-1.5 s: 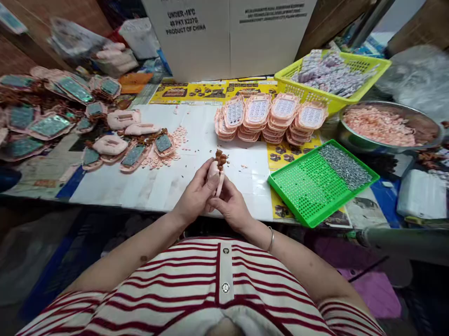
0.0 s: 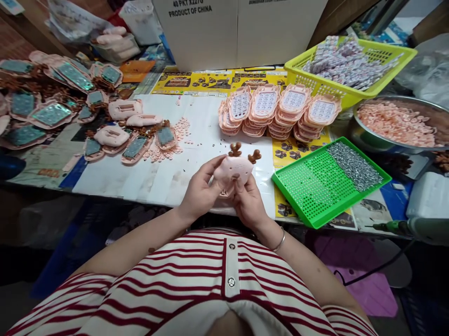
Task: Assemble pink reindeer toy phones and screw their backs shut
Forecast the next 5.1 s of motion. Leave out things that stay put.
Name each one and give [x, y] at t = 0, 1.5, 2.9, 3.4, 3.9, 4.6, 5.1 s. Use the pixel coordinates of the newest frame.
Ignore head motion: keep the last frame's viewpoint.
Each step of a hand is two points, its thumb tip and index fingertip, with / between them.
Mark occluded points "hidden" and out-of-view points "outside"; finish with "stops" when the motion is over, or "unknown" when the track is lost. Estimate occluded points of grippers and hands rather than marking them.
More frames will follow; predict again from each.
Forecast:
pink reindeer toy phone: [233, 175] [236, 163] [222, 182] [255, 204] stops
grey electric screwdriver: [424, 230] [424, 230] [424, 230] outside outside outside outside
right hand: [237, 177]/[232, 170] [219, 185]/[222, 185] [252, 225]/[253, 201] outside [407, 208]/[375, 176] [341, 194]/[345, 173] [405, 220]/[384, 191]

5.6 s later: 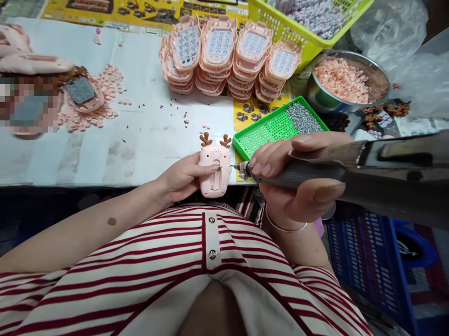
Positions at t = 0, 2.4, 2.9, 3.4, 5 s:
grey electric screwdriver: [358, 173] hidden [424, 166] [404, 150] [340, 122]
left hand: [222, 167]/[225, 156] [222, 167]/[227, 156] [224, 163]/[229, 154] [224, 163]/[228, 155] [228, 170]/[232, 166]

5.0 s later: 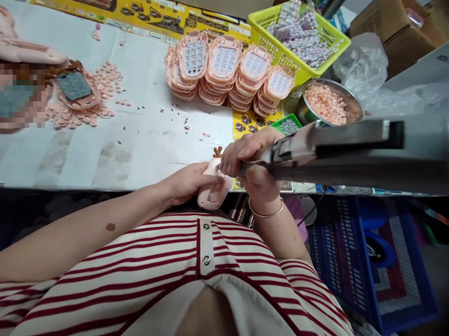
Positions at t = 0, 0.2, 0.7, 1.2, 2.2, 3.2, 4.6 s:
pink reindeer toy phone: [215, 184] [213, 173] [211, 163] [209, 159] stops
grey electric screwdriver: [337, 157] [373, 174] [372, 170] [366, 188] [331, 180] [367, 169] [308, 188]
left hand: [227, 179]/[230, 174] [220, 168]/[224, 161] [214, 160]/[218, 152] [211, 154]/[213, 146] [218, 156]/[216, 144] [216, 156]/[211, 144] [215, 152]/[213, 143]
right hand: [249, 171]/[235, 159] [333, 173]/[307, 162] [319, 162]/[308, 154] [352, 182]/[331, 165] [253, 193]/[254, 173] [310, 162]/[299, 148] [226, 196]/[225, 175]

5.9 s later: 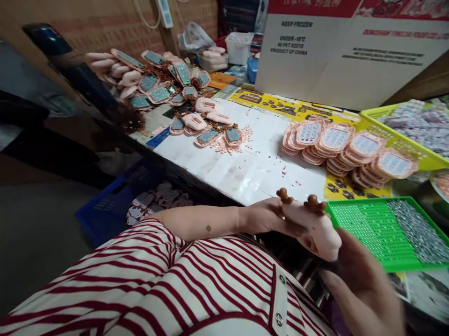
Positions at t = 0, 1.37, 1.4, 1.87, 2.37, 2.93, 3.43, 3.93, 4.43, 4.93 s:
pink reindeer toy phone: [312, 227] [244, 179] [236, 175] [160, 196] [161, 204] hidden hidden hidden hidden hidden
pink antlered back shell with green circuit board: [234, 136] [234, 136] [234, 136] [234, 136] [234, 136] [234, 136] [231, 129] [250, 153] [284, 196] [263, 179]
left hand: [309, 235]/[312, 222] [246, 176]/[251, 171] [238, 172]/[242, 168] [165, 182]/[166, 182] [166, 187]/[164, 188] [196, 137]/[195, 129] [246, 138]/[243, 134] unknown
right hand: [328, 274]/[331, 248] [279, 207]/[279, 200] [279, 205]/[278, 202] [275, 205]/[276, 203] [278, 207]/[276, 205] [279, 211]/[275, 210] [281, 211]/[280, 209] [279, 210]/[275, 211] [291, 192]/[283, 191] [306, 161]/[303, 165]

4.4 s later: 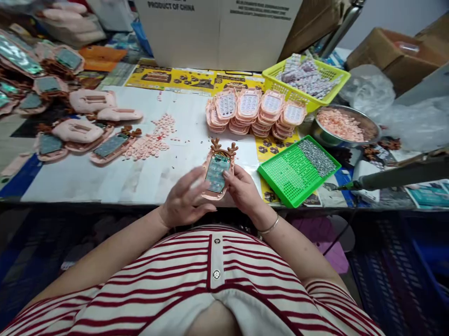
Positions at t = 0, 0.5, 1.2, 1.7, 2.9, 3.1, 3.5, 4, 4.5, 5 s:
pink antlered back shell with green circuit board: [217, 174] [194, 164] [171, 156] [174, 176] [189, 154] [198, 163] [204, 165] [191, 182] [202, 174] [207, 174]
pink front shell with white keypad: [225, 104] [225, 104] [209, 134] [216, 167] [205, 167] [203, 169] [207, 168] [199, 184] [200, 181] [205, 180]
left hand: [213, 203]/[213, 179] [192, 151]/[205, 153] [148, 136]/[191, 140] [159, 162]/[196, 157] [188, 150]/[187, 139] [198, 153]/[192, 139] [205, 154]/[200, 143] [189, 159]/[198, 152] [200, 167]/[203, 162] [217, 180]/[210, 169]
right hand: [222, 167]/[219, 168] [230, 128]/[231, 132] [226, 148]/[216, 145] [234, 157]/[213, 155] [195, 186]/[201, 156] [193, 188]/[200, 155] [194, 188]/[201, 155] [194, 204]/[185, 176] [199, 188]/[198, 172] [212, 185]/[207, 172]

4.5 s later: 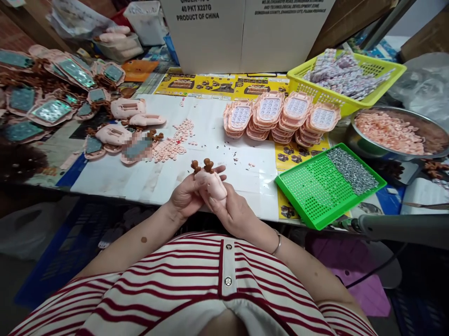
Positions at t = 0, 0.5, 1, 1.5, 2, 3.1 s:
pink antlered back shell with green circuit board: [212, 185] [215, 186] [231, 180] [221, 181] [208, 182] [259, 213]
pink front shell with white keypad: [210, 190] [215, 191] [230, 185] [219, 186] [206, 188] [264, 218]
left hand: [210, 177]/[215, 171] [226, 193]/[220, 180] [228, 179]/[228, 163] [220, 177]/[224, 166] [201, 179]/[210, 165] [272, 206]/[269, 200]
right hand: [209, 198]/[210, 181] [221, 196]/[218, 182] [239, 181]/[235, 172] [223, 181]/[222, 171] [209, 206]/[215, 184] outside

